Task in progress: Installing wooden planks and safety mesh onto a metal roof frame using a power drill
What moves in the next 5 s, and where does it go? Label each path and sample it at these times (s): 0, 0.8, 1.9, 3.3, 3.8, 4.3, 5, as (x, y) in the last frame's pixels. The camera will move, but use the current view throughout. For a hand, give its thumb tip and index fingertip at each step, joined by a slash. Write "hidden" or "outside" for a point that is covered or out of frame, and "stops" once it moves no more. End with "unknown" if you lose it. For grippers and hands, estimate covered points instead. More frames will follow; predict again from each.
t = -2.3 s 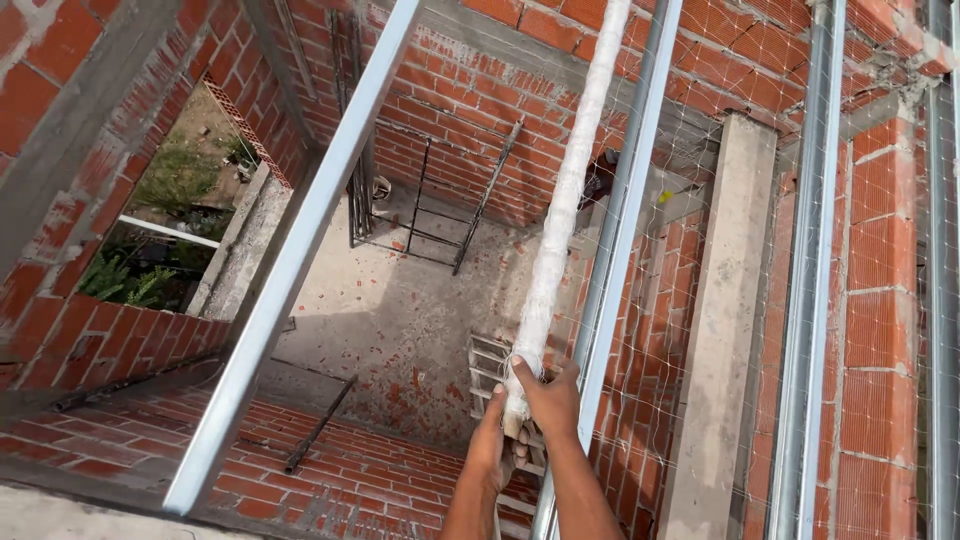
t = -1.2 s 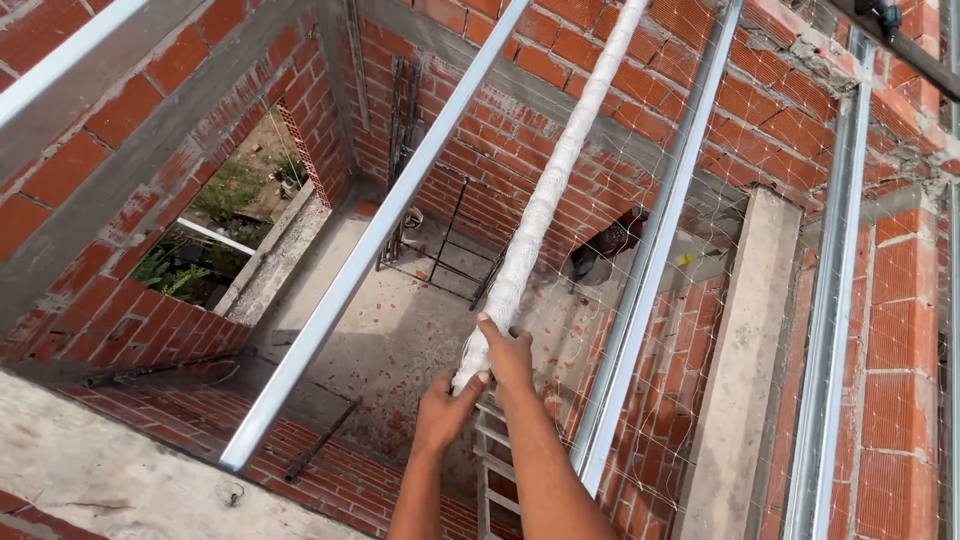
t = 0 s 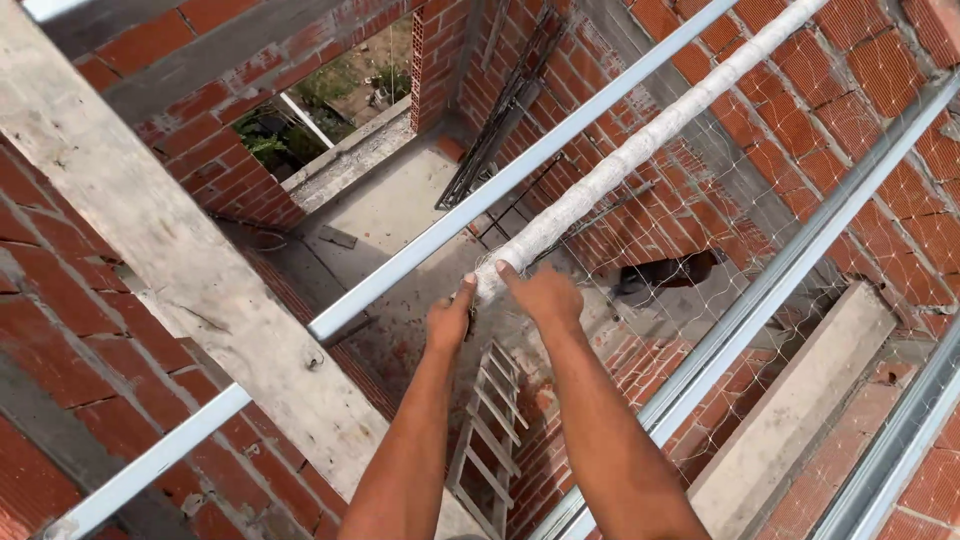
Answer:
roll of white safety mesh: (638, 147) (593, 137) (542, 123) (561, 134) (557, 138) (543, 151) (482, 201)
left hand: (485, 281)/(475, 310) (431, 278)/(422, 238) (412, 246)/(395, 240) (436, 239)/(413, 228) (434, 230)/(416, 223) (434, 230)/(422, 233) (431, 230)/(413, 227)
right hand: (502, 268)/(542, 267) (461, 268)/(442, 246) (419, 188)/(434, 194) (452, 195)/(465, 200) (451, 195)/(459, 191) (457, 196)/(466, 198) (459, 377)/(464, 394)

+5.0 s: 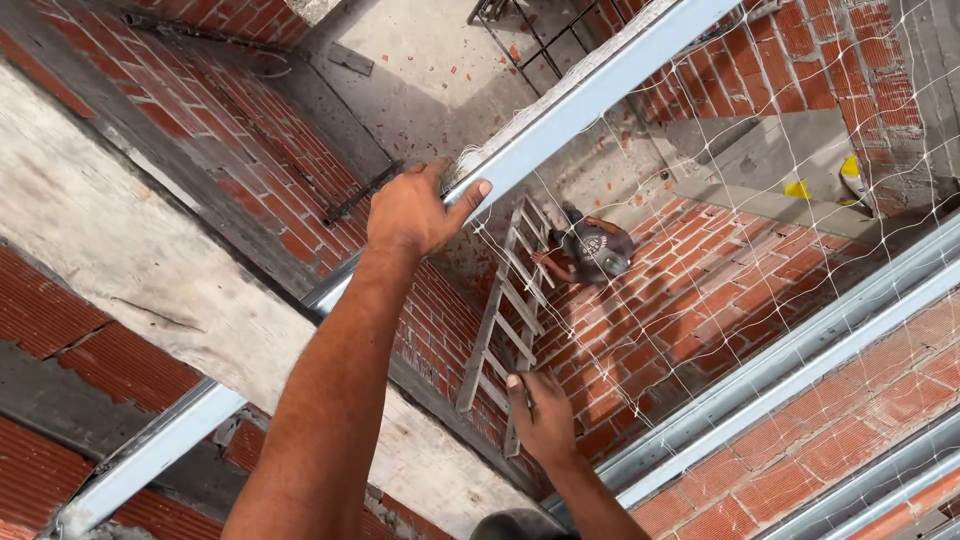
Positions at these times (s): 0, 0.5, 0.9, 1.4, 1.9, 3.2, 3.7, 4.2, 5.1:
roll of white safety mesh: (562, 93) (584, 256) stops
left hand: (485, 182)/(452, 154) (462, 190)/(436, 175) unknown
right hand: (510, 383)/(516, 400) (670, 500)/(653, 526) (691, 440)/(683, 486) (680, 443)/(689, 467) (676, 440)/(684, 465) (683, 435)/(679, 459) (690, 435)/(683, 450) (685, 430)/(683, 441) outside

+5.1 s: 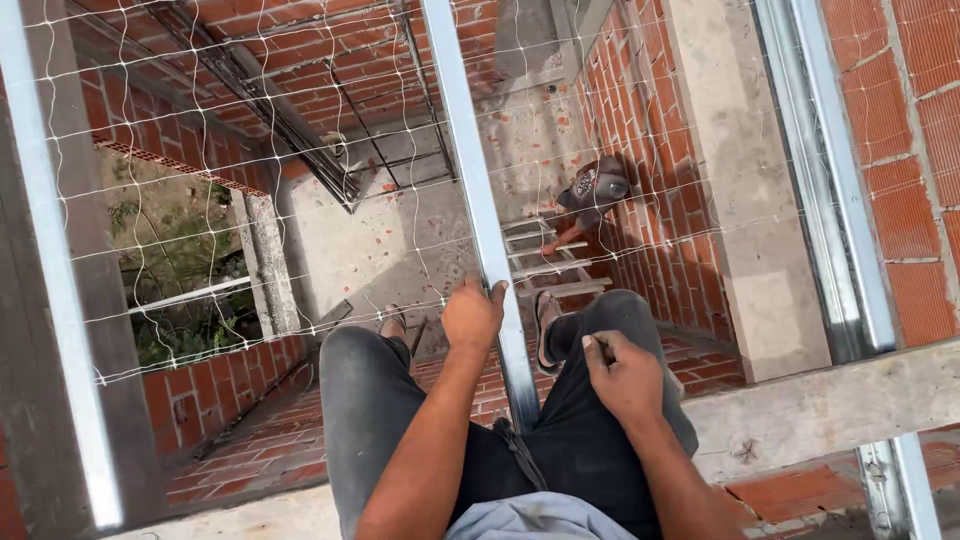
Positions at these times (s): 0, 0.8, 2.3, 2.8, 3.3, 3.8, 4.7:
roll of white safety mesh: (285, 180) (273, 180) (382, 151) stops
left hand: (504, 286)/(479, 290) (498, 298)/(485, 303) (498, 297)/(481, 306) (499, 295)/(481, 308) (498, 292)/(478, 305) (498, 289)/(476, 299) (644, 537)/(661, 512)
right hand: (595, 338)/(596, 336) (583, 338)/(587, 336) (678, 491)/(665, 487) (668, 474)/(677, 442) (673, 459)/(672, 441) (693, 539)/(688, 523) (696, 536)/(682, 534)

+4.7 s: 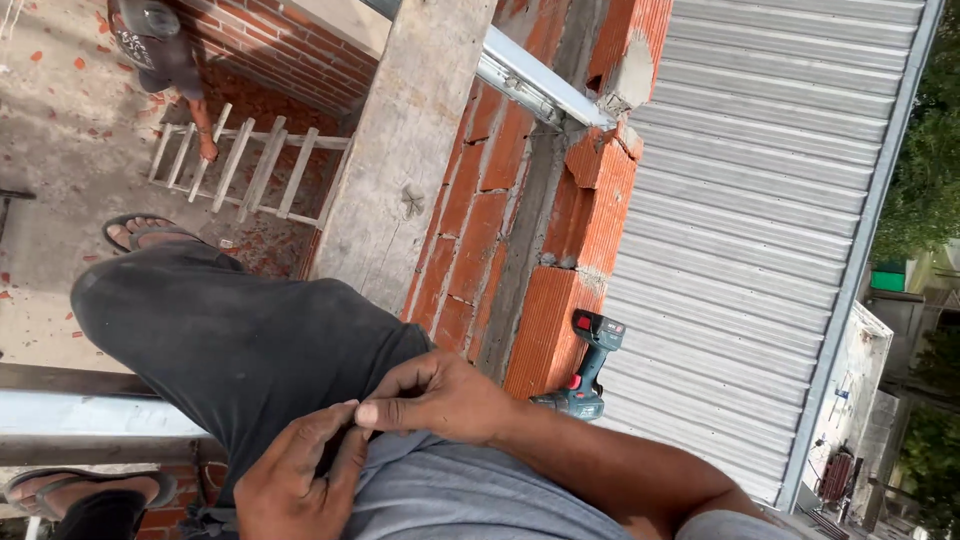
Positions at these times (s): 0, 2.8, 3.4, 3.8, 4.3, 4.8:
teal cordless drill: (585, 375) (388, 304) (366, 367) (361, 369) (355, 372) (336, 399)
small metal screw: hidden (98, 493) (216, 344) (222, 349) (223, 349) (206, 369)
left hand: (360, 436)/(350, 401) (68, 510)/(80, 488) outside outside outside outside
right hand: (363, 415)/(361, 419) (396, 225)/(393, 244) (399, 349)/(366, 303) (397, 351)/(379, 320) (396, 351)/(380, 322) (381, 368)/(361, 338)

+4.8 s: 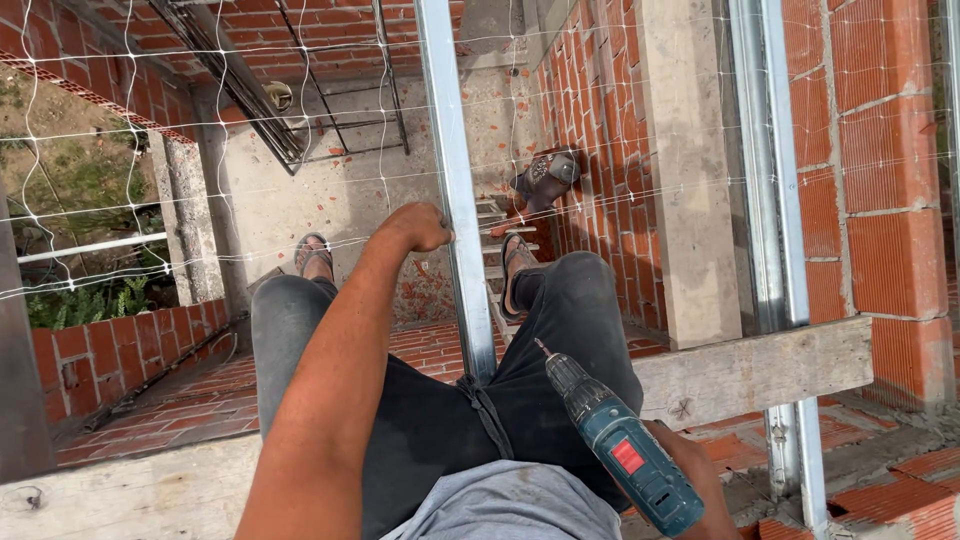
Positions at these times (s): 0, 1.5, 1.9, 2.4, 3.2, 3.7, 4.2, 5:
roll of white safety mesh: (255, 143) (208, 173) stops
teal cordless drill: (622, 447) (588, 356) (592, 333) (586, 331) (548, 275) (542, 234) (519, 220) (521, 205)
small metal screw: (538, 342) (490, 281) (483, 276) (475, 280) hidden hidden hidden (449, 225)
left hand: (449, 237)/(440, 235) (473, 265)/(481, 268) (469, 266)/(482, 271) (466, 270)/(477, 281) (473, 241)/(489, 243) (478, 227)/(489, 219) (479, 227)/(490, 219) (481, 245)/(469, 259)
right hand: (615, 465)/(621, 436) (580, 392)/(576, 366) (576, 367)/(571, 342) (572, 367)/(568, 351) (548, 308)/(544, 280) (533, 270)/(547, 276) (513, 263)/(524, 266) (528, 244)/(539, 248)

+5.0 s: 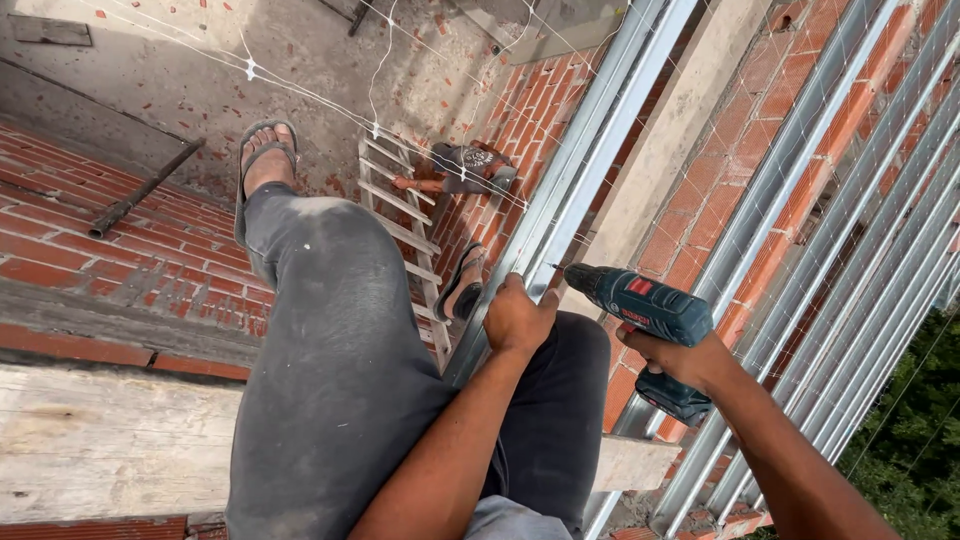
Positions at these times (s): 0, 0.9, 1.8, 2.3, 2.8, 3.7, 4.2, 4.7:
right hand: (631, 342)/(637, 351) (633, 348)/(621, 325) (628, 340)/(619, 329) (627, 341)/(621, 330) (629, 339)/(626, 329) (624, 344)/(626, 336) (619, 340)/(620, 330) (623, 340)/(622, 339)

